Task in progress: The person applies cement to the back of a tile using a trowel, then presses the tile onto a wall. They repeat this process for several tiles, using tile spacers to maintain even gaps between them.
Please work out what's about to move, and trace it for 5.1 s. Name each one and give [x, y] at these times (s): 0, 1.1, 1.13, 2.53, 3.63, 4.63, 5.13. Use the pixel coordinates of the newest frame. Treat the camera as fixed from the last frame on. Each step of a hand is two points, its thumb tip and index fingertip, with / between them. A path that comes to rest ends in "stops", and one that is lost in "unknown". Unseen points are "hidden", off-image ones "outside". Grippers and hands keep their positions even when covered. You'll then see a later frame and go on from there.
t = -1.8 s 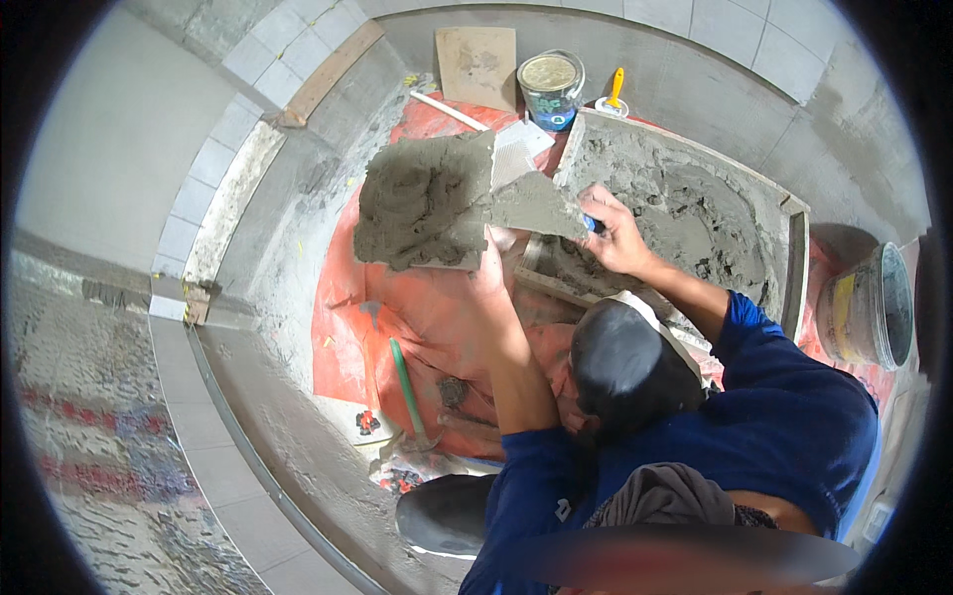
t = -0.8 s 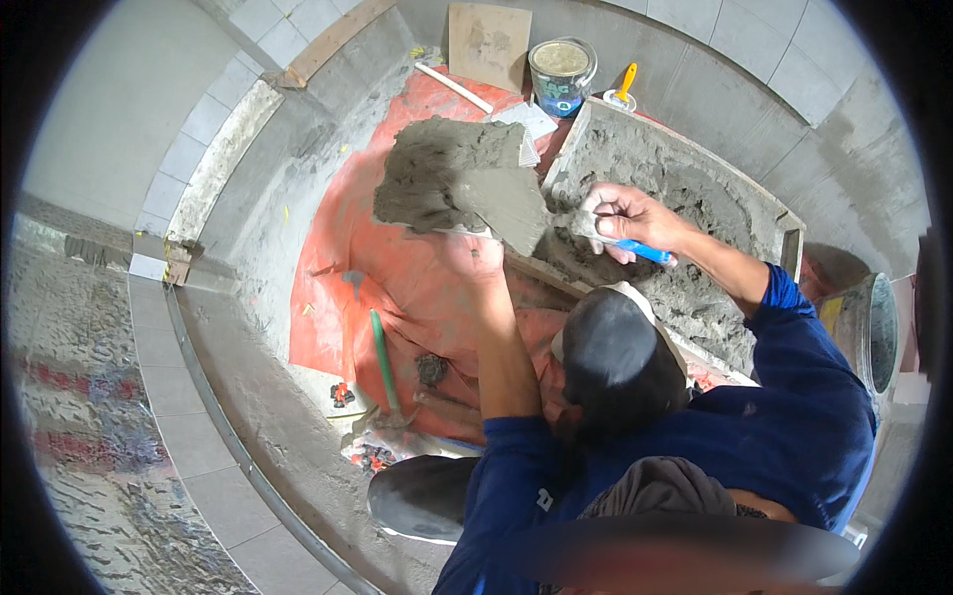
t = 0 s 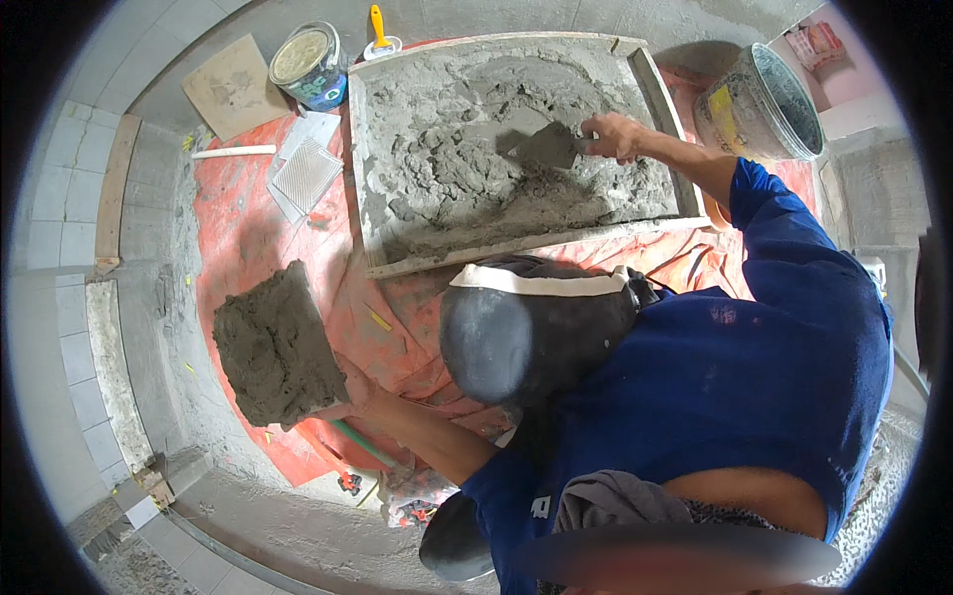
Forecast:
gray square tile with cement on its back: [277, 347] [295, 343] [296, 343] [302, 384] outside outside outside
trowel with blue handle: [566, 144] [562, 171] [563, 169] [616, 168] hidden hidden hidden
left hand: [281, 411]/[271, 366] [303, 413]/[289, 358] [302, 412]/[290, 356] [322, 435]/[299, 399] outside outside outside
right hand: [588, 148]/[595, 144] [560, 172]/[568, 172] [560, 171]/[568, 171] [579, 151]/[574, 132] outside outside outside

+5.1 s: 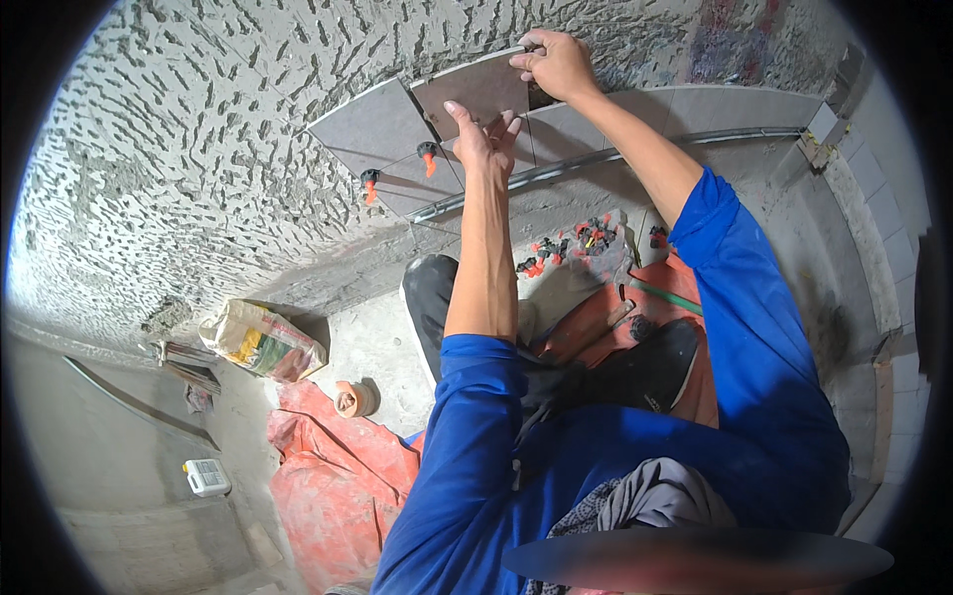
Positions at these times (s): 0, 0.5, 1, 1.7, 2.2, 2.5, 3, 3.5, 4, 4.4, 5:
left hand: [444, 103]/[479, 110] [452, 92]/[483, 111] [450, 90]/[475, 104] [450, 89]/[471, 99] [444, 90]/[468, 100] [444, 90]/[468, 103] [516, 180]/[514, 196] [538, 266]/[528, 267] [475, 255]/[472, 249] [362, 105]/[366, 94] [533, 293]/[552, 287]
right hand: [514, 59]/[520, 48] [505, 52]/[514, 45] [516, 48]/[528, 13] [484, 77]/[492, 76] [485, 92]/[493, 90] [503, 115]/[515, 110] [547, 270]/[547, 272] [604, 206]/[610, 215] [581, 210]/[583, 208] [571, 200]/[572, 201] [582, 169]/[604, 148]

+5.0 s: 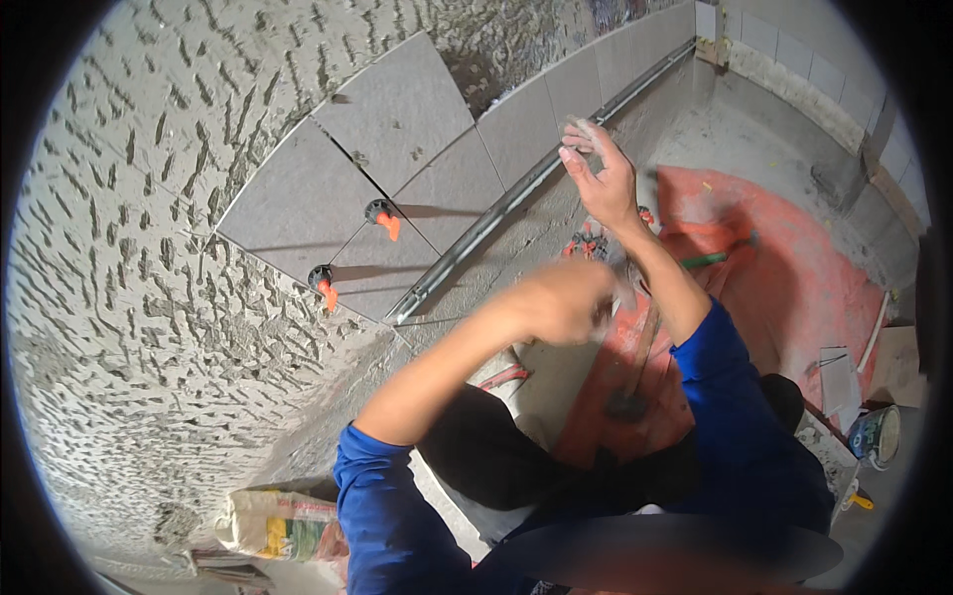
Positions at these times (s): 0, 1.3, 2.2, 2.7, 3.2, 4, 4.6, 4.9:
left hand: [590, 324]/[606, 305] [545, 356]/[554, 342] [308, 115]/[290, 108] [309, 115]/[291, 111] [309, 118]/[287, 114] [303, 113]/[282, 106] [517, 341]/[515, 314] [484, 332]/[477, 314]
right hand: [563, 157]/[572, 123] [472, 131]/[476, 110] [456, 105]/[458, 99] [455, 108]/[460, 104] [449, 108]/[457, 107] [446, 108]/[459, 108] [541, 53]/[546, 54] [495, 119]/[501, 113]

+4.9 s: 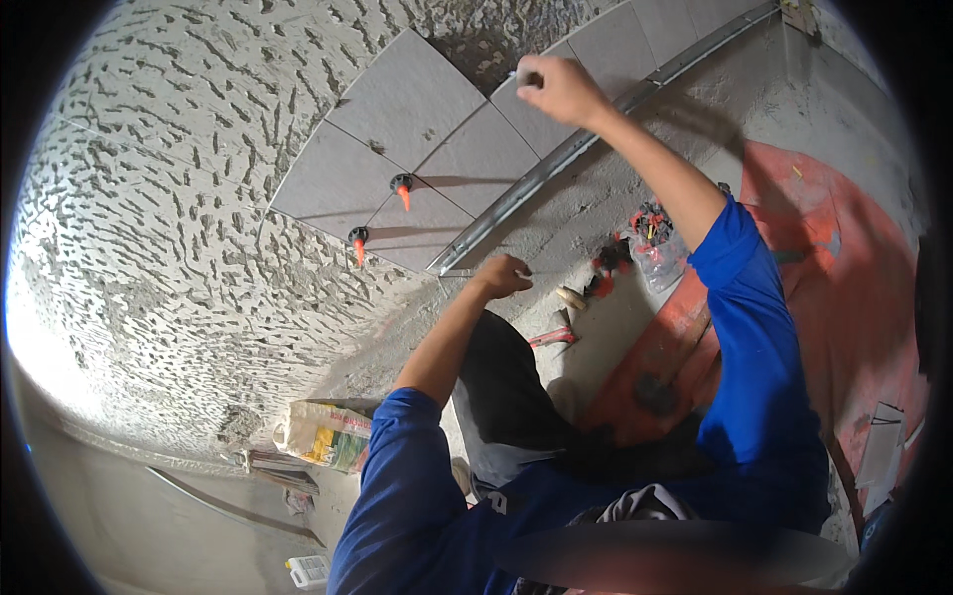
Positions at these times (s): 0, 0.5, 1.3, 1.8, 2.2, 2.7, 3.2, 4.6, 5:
left hand: [529, 292]/[529, 273] [529, 303]/[532, 283] [514, 294]/[513, 285] [517, 294]/[514, 288] [515, 294]/[512, 289] [534, 289]/[535, 279] [554, 292]/[558, 280] [472, 156]/[462, 145] [462, 155]/[461, 145]
right hand: [520, 89]/[526, 82] [446, 131]/[415, 90] [482, 55]/[495, 51] [482, 25]/[494, 21] [483, 33]/[501, 41] [499, 64]/[517, 65] [506, 80]/[514, 77] [432, 43]/[389, 19] [425, 55]/[398, 19]

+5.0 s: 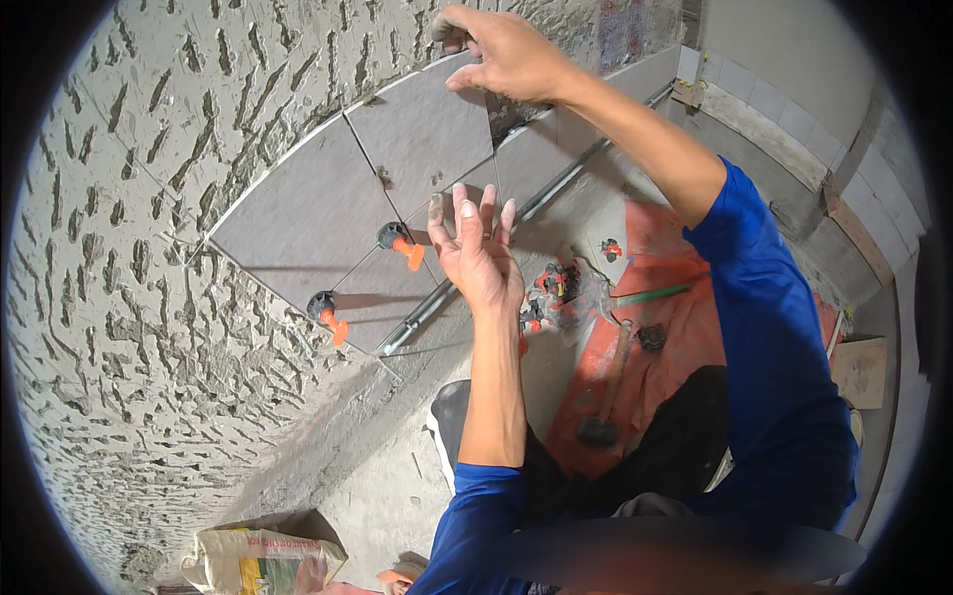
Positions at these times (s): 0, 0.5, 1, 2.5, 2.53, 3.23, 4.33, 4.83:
gray square tile with cement on its back: [421, 135] [422, 135] [439, 147] [473, 124] [476, 122] [621, 146] [773, 315] [783, 399]
trowel with blue handle: hidden hidden hidden hidden hidden hidden [661, 572] [706, 575]
left hand: [466, 208]/[439, 198] [461, 207]/[440, 197] [448, 209]/[445, 196] [445, 152]/[454, 123] [450, 151]/[461, 122] [593, 159]/[620, 138] [766, 326]/[773, 314] [781, 396]/[791, 398]
right hand: [449, 85]/[437, 35] [446, 85]/[439, 38] [493, 107]/[495, 78] [581, 131]/[588, 128] [586, 133]/[593, 130] [702, 203]/[711, 198] [651, 584]/[647, 593] outside

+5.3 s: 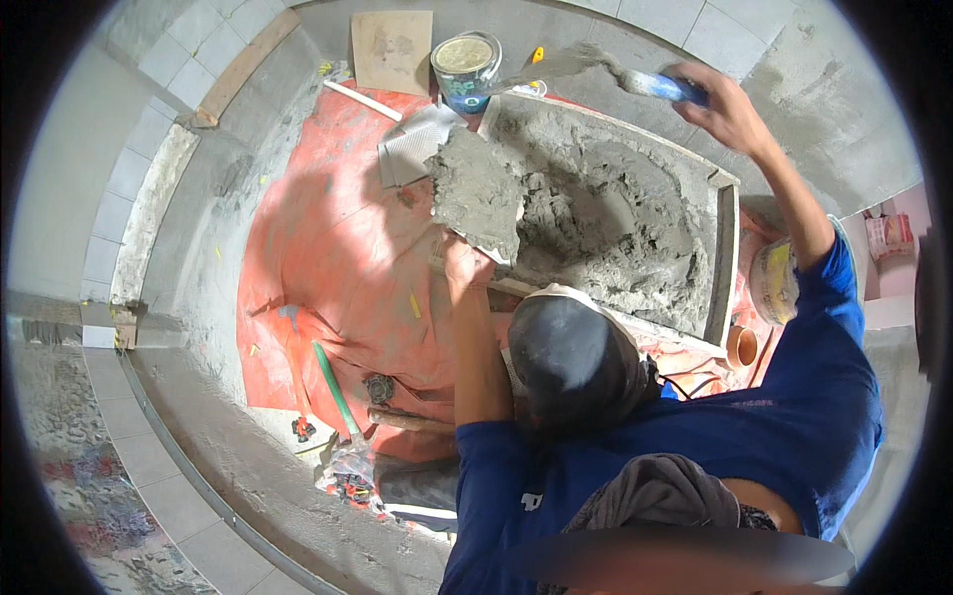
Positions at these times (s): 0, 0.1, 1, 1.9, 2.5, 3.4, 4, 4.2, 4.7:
gray square tile with cement on its back: [476, 195] [484, 196] [506, 193] [419, 195] [377, 160] [249, 190] [91, 224] [67, 283] hidden
trowel with blue handle: [599, 68] [560, 62] [573, 115] [538, 150] [504, 215] [570, 258] hidden hidden hidden
left hand: [462, 213]/[466, 181] [465, 214]/[475, 181] [484, 198]/[513, 173] [422, 220]/[409, 190] [334, 196]/[351, 155] [213, 234]/[218, 183] [70, 283]/[70, 216] [52, 328]/[48, 258] unknown
right hand: [680, 108]/[671, 81] [655, 78]/[638, 56] [638, 114]/[611, 93] [574, 199]/[577, 168] [530, 242]/[541, 225] [610, 283]/[615, 269] [245, 124]/[228, 70] [158, 154]/[144, 103] unknown

